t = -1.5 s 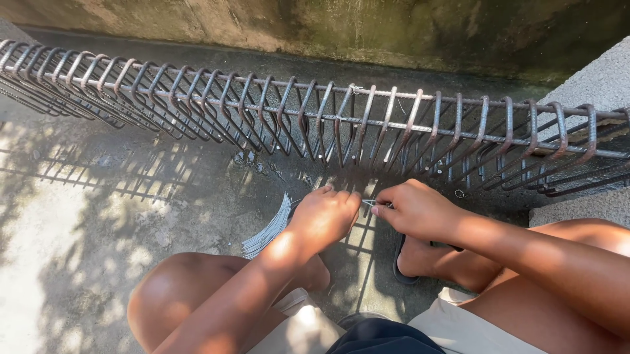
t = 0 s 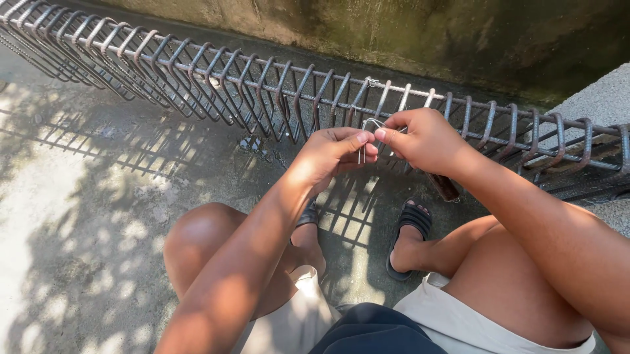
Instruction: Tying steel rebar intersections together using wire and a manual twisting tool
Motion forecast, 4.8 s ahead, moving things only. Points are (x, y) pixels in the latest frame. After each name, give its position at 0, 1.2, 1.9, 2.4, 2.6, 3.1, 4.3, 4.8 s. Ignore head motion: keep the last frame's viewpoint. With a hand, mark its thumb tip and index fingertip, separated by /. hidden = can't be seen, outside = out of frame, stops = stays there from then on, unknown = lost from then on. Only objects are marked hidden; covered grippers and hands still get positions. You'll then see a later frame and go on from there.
short piece of tie wire: (369, 128) (344, 84) hidden hidden hidden (349, 84) stops
metal hook twisting tool with pipe handle: (441, 181) (337, 204) (339, 204) (345, 208) (348, 214) (364, 223) (368, 136) (366, 132)
left hand: (365, 134)/(371, 137) (323, 84)/(328, 83) (336, 70)/(333, 73) (336, 78)/(334, 83) (342, 79)/(333, 85) (349, 75)/(342, 78) (341, 75)/(336, 83) (344, 73)/(340, 78)
right hand: (386, 134)/(385, 140) (337, 208)/(338, 207) (353, 220)/(342, 203) (358, 216)/(357, 208) (357, 224)/(356, 219) (404, 245)/(385, 227) (373, 203)/(378, 157) (371, 195)/(374, 151)

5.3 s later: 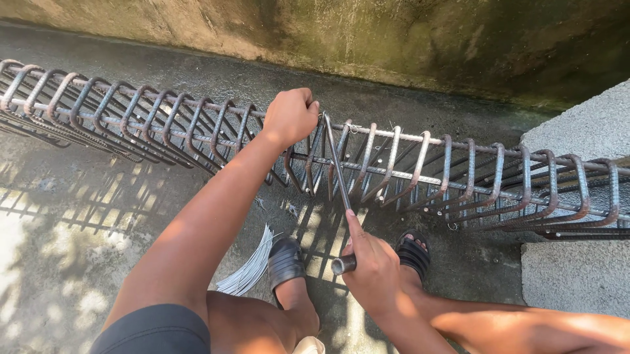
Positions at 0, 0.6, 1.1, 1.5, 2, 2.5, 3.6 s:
metal hook twisting tool with pipe handle: (342, 183) (335, 182) (322, 183) (326, 181) (334, 177) (376, 146) (405, 104)
right hand: (350, 253)/(351, 213) (343, 245)/(348, 209) (305, 248)/(331, 208) (311, 258)/(336, 203) (337, 256)/(347, 193) (415, 189)/(399, 152) (462, 110)/(473, 97)

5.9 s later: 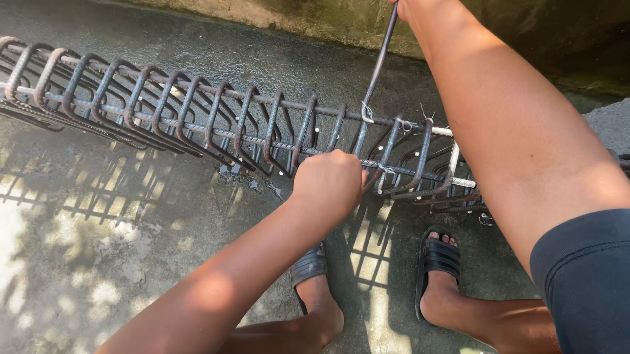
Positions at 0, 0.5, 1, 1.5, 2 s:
left hand: (350, 172)/(342, 179) (354, 169)/(344, 185) (362, 168)/(346, 177) (351, 178)/(346, 175) (350, 174)/(348, 178)

